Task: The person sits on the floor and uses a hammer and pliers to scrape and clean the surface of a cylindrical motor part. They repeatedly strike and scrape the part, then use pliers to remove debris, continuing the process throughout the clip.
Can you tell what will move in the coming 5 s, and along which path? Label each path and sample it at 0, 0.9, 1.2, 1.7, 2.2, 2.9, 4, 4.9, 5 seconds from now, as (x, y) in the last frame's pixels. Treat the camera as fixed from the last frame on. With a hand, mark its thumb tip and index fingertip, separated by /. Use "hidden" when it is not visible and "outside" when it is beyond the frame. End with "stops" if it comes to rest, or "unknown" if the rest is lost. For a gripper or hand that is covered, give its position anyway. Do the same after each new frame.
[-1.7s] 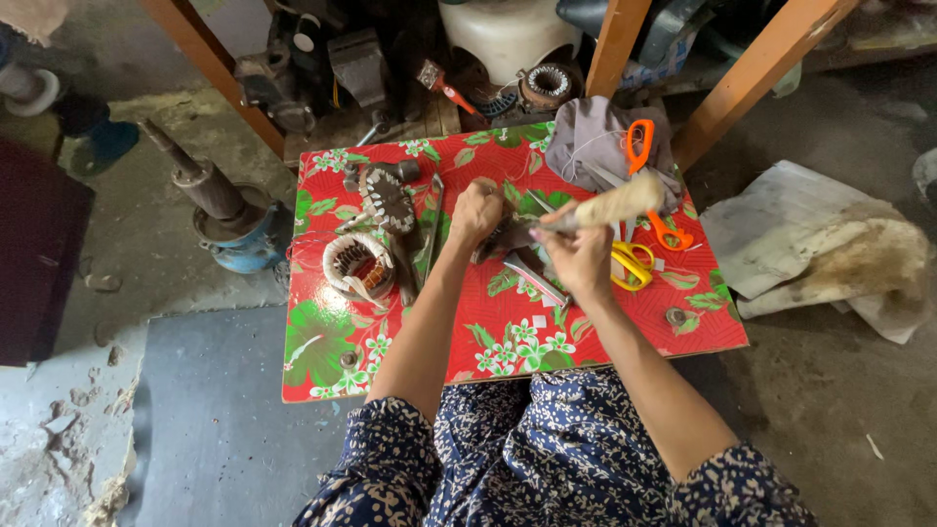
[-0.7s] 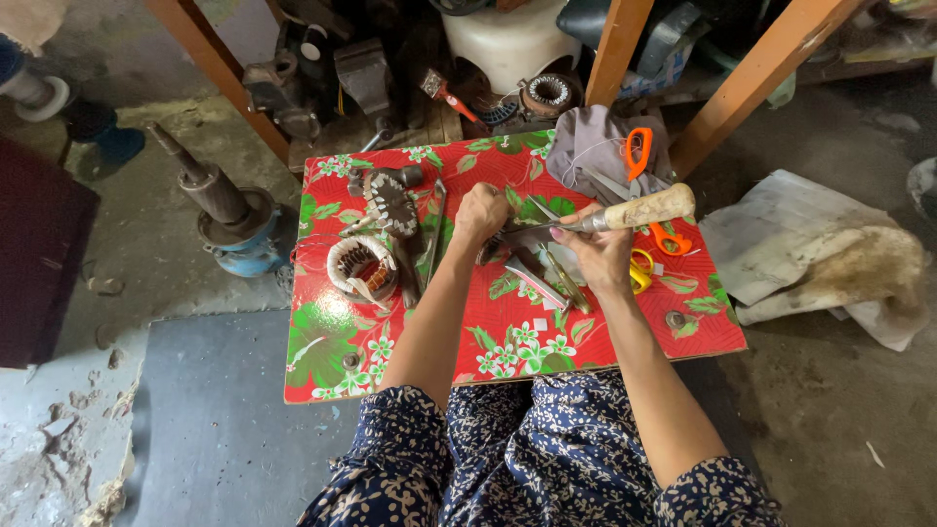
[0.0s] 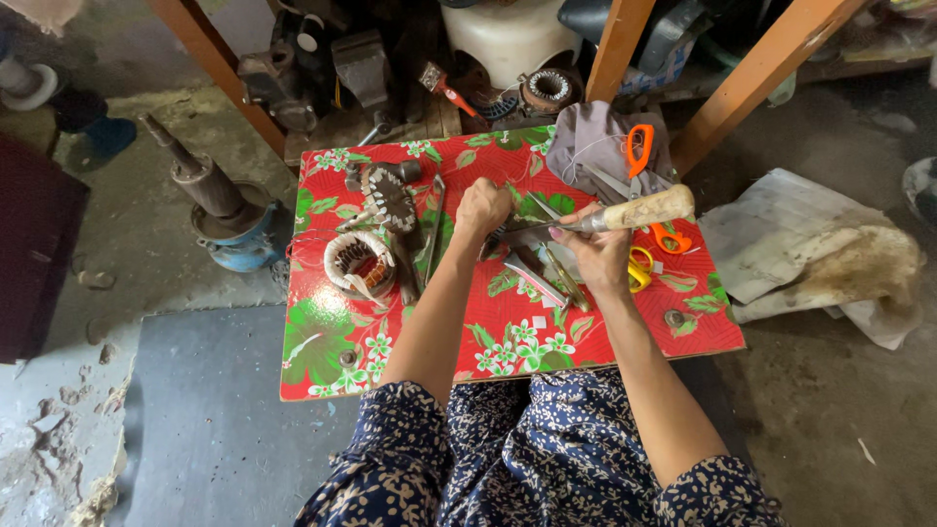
large knife with pale wooden handle: (591, 222) (572, 200) (569, 194) (606, 216) (590, 218) (563, 189) (544, 208) stops
slim metal scraping tool: (565, 278) (565, 278) (565, 278) (565, 278) (565, 278) (565, 278) (565, 278) (549, 263) (549, 260)
right hand: (552, 229)/(569, 221) (544, 216)/(554, 206) (544, 208)/(552, 200) (570, 224)/(587, 216) (552, 226)/(566, 217) (543, 204)/(548, 197) (562, 224)/(566, 205) (562, 272)/(559, 261) (550, 264)/(550, 257)

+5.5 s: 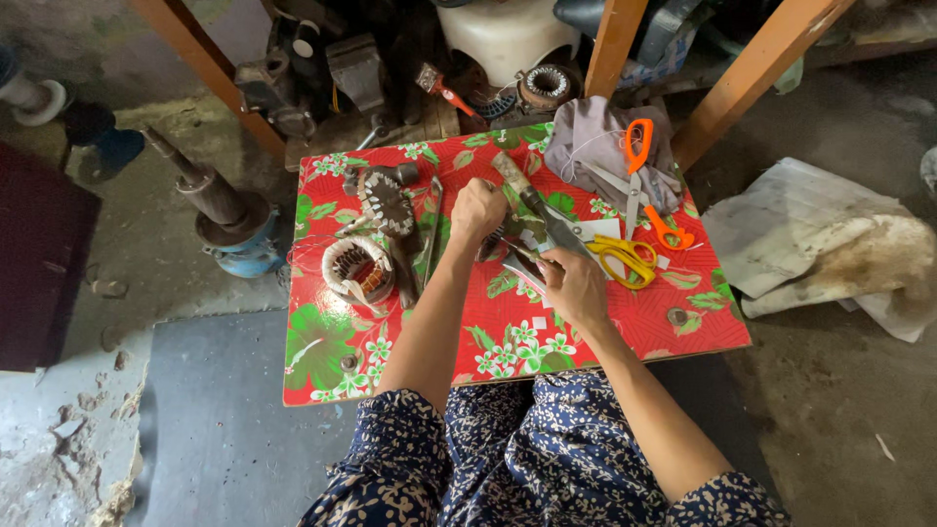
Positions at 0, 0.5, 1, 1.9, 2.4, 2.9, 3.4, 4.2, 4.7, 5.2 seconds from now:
slim metal scraping tool: (539, 259) (537, 258) (531, 243) (512, 242) (545, 253) (545, 258) (542, 258) (542, 257) (536, 263) (531, 259)
left hand: (497, 188)/(488, 193) (498, 190)/(492, 193) (495, 187)/(488, 189) (497, 191)/(487, 191) (504, 189)/(491, 191) (505, 191)/(491, 189) (504, 190)/(492, 190) (503, 189)/(491, 190) (498, 203)/(507, 208) (504, 207)/(504, 214)
right hand: (546, 265)/(546, 259) (541, 259)/(541, 251) (543, 245)/(543, 238) (511, 247)/(518, 246) (545, 256)/(545, 246) (549, 262)/(548, 253) (545, 261)/(546, 253) (544, 261)/(545, 251) (539, 269)/(533, 252) (539, 266)/(535, 251)

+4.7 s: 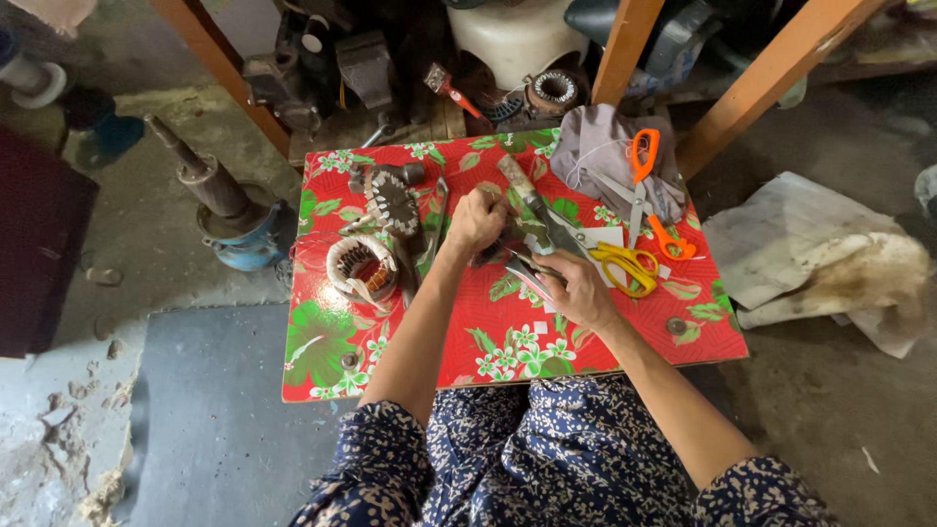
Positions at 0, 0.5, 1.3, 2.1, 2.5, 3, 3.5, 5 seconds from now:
left hand: (502, 204)/(510, 209) (508, 208)/(507, 214) (500, 194)/(492, 194) (504, 195)/(493, 194) (501, 198)/(505, 207) (506, 202)/(507, 209) (507, 190)/(493, 192) (507, 195)/(500, 196)

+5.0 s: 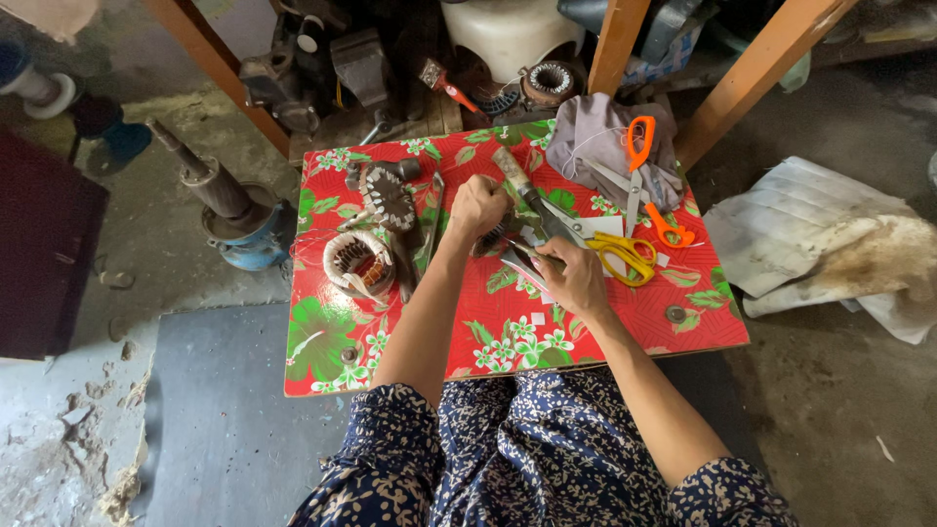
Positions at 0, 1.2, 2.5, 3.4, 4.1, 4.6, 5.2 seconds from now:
left hand: (503, 191)/(497, 192) (503, 196)/(506, 199) (500, 187)/(507, 194) (486, 187)/(497, 195) (506, 205)/(509, 210) (493, 184)/(483, 187) (494, 184)/(486, 186)
right hand: (538, 259)/(540, 251) (539, 252)/(542, 245) (544, 258)/(543, 250) (530, 263)/(532, 252) (533, 269)/(535, 261) (547, 267)/(552, 253) (524, 240)/(529, 237)

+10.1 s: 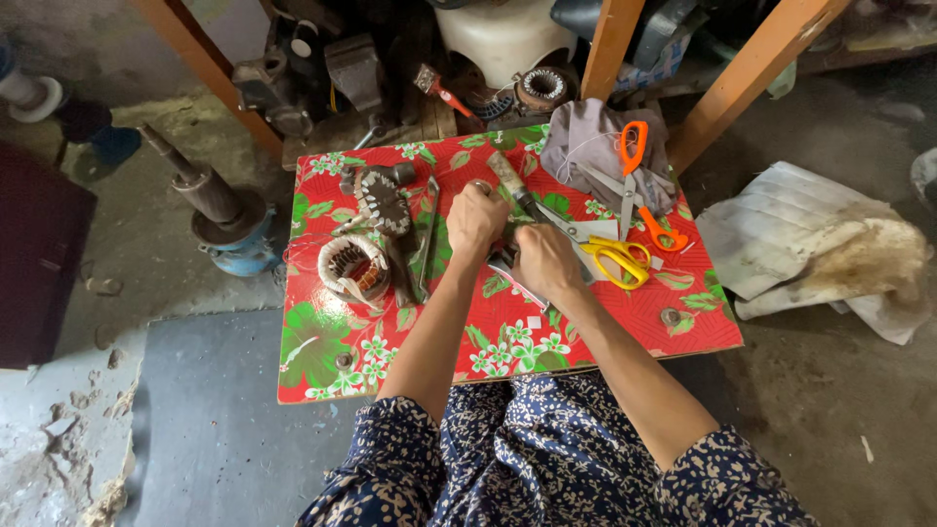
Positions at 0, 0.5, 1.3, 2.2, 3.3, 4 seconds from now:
dark cylindrical motor stator: (490, 234) (486, 234) (473, 229) stops
slim metal scraping tool: (514, 249) (535, 251) (543, 272) hidden hidden hidden
orange-handled scissors: (628, 190) (628, 190) (626, 185) (529, 244) (522, 239) (519, 240)
left hand: (494, 192)/(488, 192) (493, 190)/(491, 192) (481, 186)/(484, 188) (471, 182)/(472, 186) (467, 182)/(465, 189) (468, 184)/(462, 188)
right hand: (525, 253)/(525, 253) (539, 263)/(543, 256) (621, 193)/(638, 183) (532, 249)/(539, 239) (523, 240)/(539, 238) (519, 238)/(535, 238)

